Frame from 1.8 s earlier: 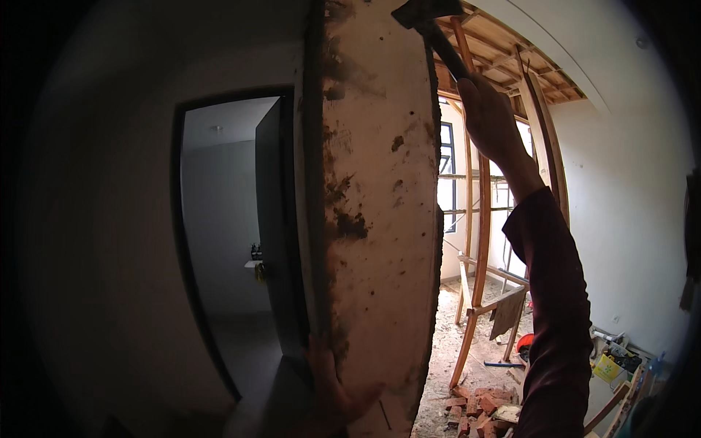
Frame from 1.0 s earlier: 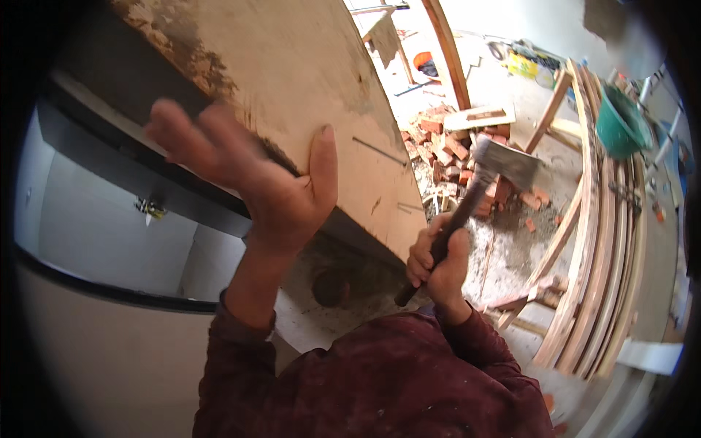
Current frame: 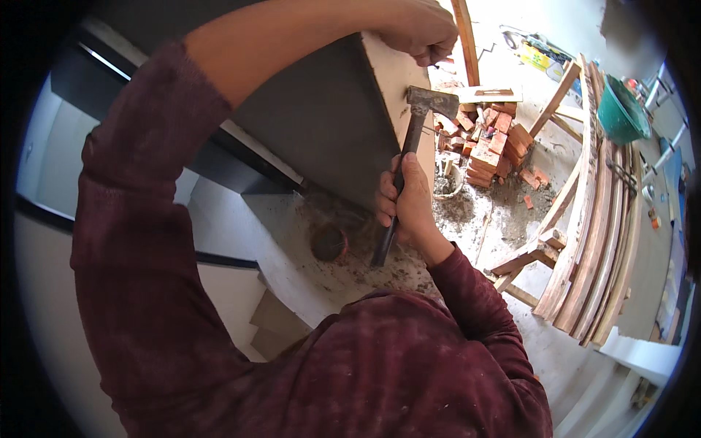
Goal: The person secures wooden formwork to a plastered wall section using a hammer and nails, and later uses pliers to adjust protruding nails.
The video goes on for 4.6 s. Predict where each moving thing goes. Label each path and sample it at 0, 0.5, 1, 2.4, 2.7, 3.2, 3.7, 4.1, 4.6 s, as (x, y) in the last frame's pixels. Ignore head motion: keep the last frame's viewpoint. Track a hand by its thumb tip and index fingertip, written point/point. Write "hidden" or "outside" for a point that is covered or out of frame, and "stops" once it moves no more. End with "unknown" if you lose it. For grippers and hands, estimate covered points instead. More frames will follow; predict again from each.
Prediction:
hatchet-style hammer with dark handle: (413, 137) (423, 138) (432, 144) hidden hidden hidden hidden hidden hidden
long metal pincer pliers: (621, 173) (621, 173) (621, 173) (621, 173) (621, 173) (616, 178) (631, 155) (508, 187) (473, 63)
long steel nail: (447, 58) (431, 56) (416, 55) stops
left hand: (417, 59)/(417, 56) (428, 59)/(428, 57) (377, 56)/(396, 44) (318, 112)/(280, 100) (370, 72)/(275, 61) (395, 91)/(293, 74) (419, 87)/(317, 71) (431, 95)/(334, 59) (417, 88)/(324, 71)
right hand: (412, 153)/(395, 169) (418, 150)/(402, 170) (432, 169)/(422, 175) (620, 198)/(626, 184) (623, 190)/(621, 175) (625, 195)/(624, 188) (641, 172)/(639, 151) (551, 235)/(542, 213) (546, 124)/(538, 111)

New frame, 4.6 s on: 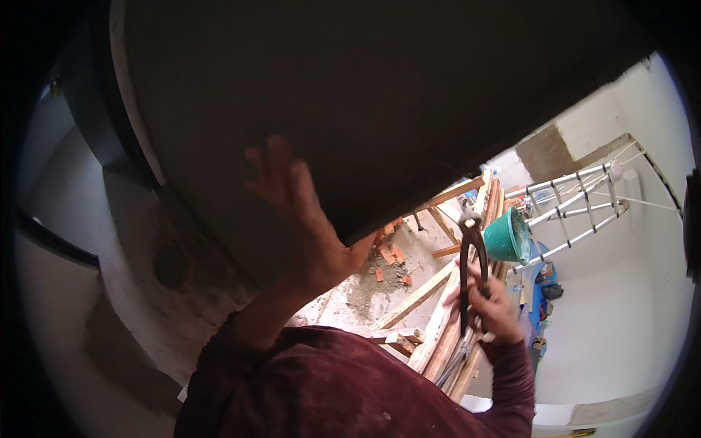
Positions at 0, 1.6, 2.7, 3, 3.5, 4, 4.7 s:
long metal pincer pliers: (473, 266) (431, 220) (434, 218) (411, 214) (412, 209) (399, 208) (457, 278)
long steel nail: (420, 213) (420, 213) (404, 217) (389, 211) (393, 208) (383, 210) (406, 172)
left hand: (380, 221)/(299, 158) (360, 212)/(287, 158) (376, 222)/(385, 190) (501, 177)/(568, 175) (449, 168)/(479, 151) (448, 164)/(484, 155) (430, 168)/(439, 169)
right hand: (470, 288)/(460, 261) (412, 252)/(399, 227) (426, 242)/(413, 212) (405, 235)/(396, 207) (416, 231)/(403, 209) (397, 222)/(390, 205) (415, 265)/(385, 252)

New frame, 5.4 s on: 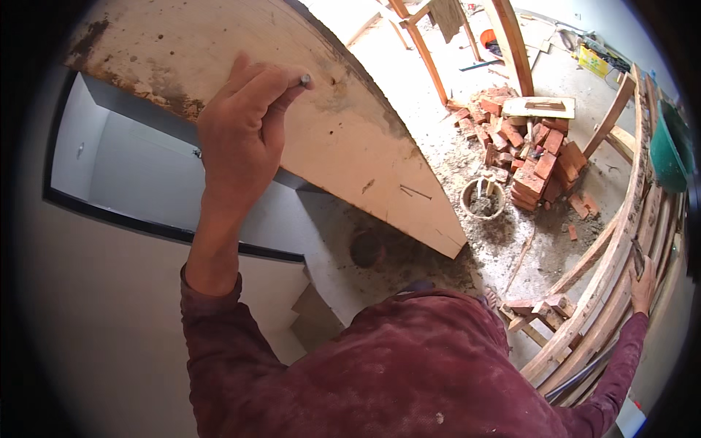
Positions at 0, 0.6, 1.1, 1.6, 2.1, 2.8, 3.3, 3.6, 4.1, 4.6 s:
hatchet-style hammer with dark handle: (580, 372) (609, 332) hidden (423, 105) (490, 94) (444, 89) (578, 120) (492, 80) (591, 183) (450, 103)
long metal pincer pliers: (639, 261) (638, 280) stops
long steel nail: (303, 81) (294, 75) (323, 93) (313, 87) (311, 89) (307, 96) (307, 91) (299, 97) (303, 93) (283, 100)
left hand: (289, 86)/(300, 79) (290, 82)/(296, 75) (303, 110)/(315, 100) (294, 98)/(303, 89) (295, 102)/(304, 90) (289, 107)/(298, 100) (293, 100)/(297, 98) (291, 101)/(294, 100) (294, 102)/(297, 101) (266, 70)/(276, 33)
right hand: (637, 269)/(647, 255) (610, 344)/(618, 352) (616, 322)/(616, 290) (425, 163)/(428, 145) (443, 161)/(443, 153) (427, 146)/(436, 142) (486, 166)/(470, 161) (436, 138)/(445, 137) (444, 170)/(440, 167) (429, 159)/(440, 157)

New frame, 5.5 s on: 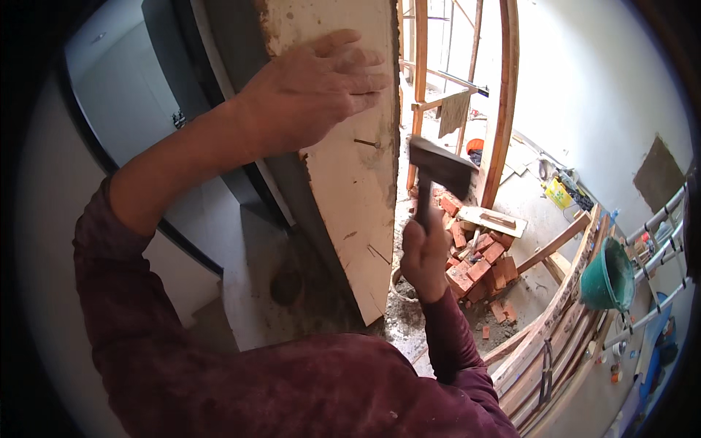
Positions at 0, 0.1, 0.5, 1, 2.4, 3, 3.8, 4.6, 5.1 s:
hatchet-style hammer with dark handle: (427, 188) (538, 271) (532, 273) (422, 186) (396, 173) (450, 274) (409, 399) (439, 427) (442, 400)
left hand: (352, 99)/(375, 89) (355, 98)/(383, 86) (355, 98)/(382, 86) (361, 98)/(387, 83) (359, 99)/(385, 86) (382, 309)/(389, 300) (398, 257)/(414, 259) (394, 319)/(399, 316) (349, 325)/(364, 316)
right hand: (410, 220)/(415, 218) (464, 257)/(461, 235) (450, 251)/(452, 245) (403, 215)/(406, 210) (393, 208)/(397, 211) (441, 288)/(432, 295) (396, 402)/(392, 406) (414, 435)/(414, 436) (422, 404)/(431, 397)

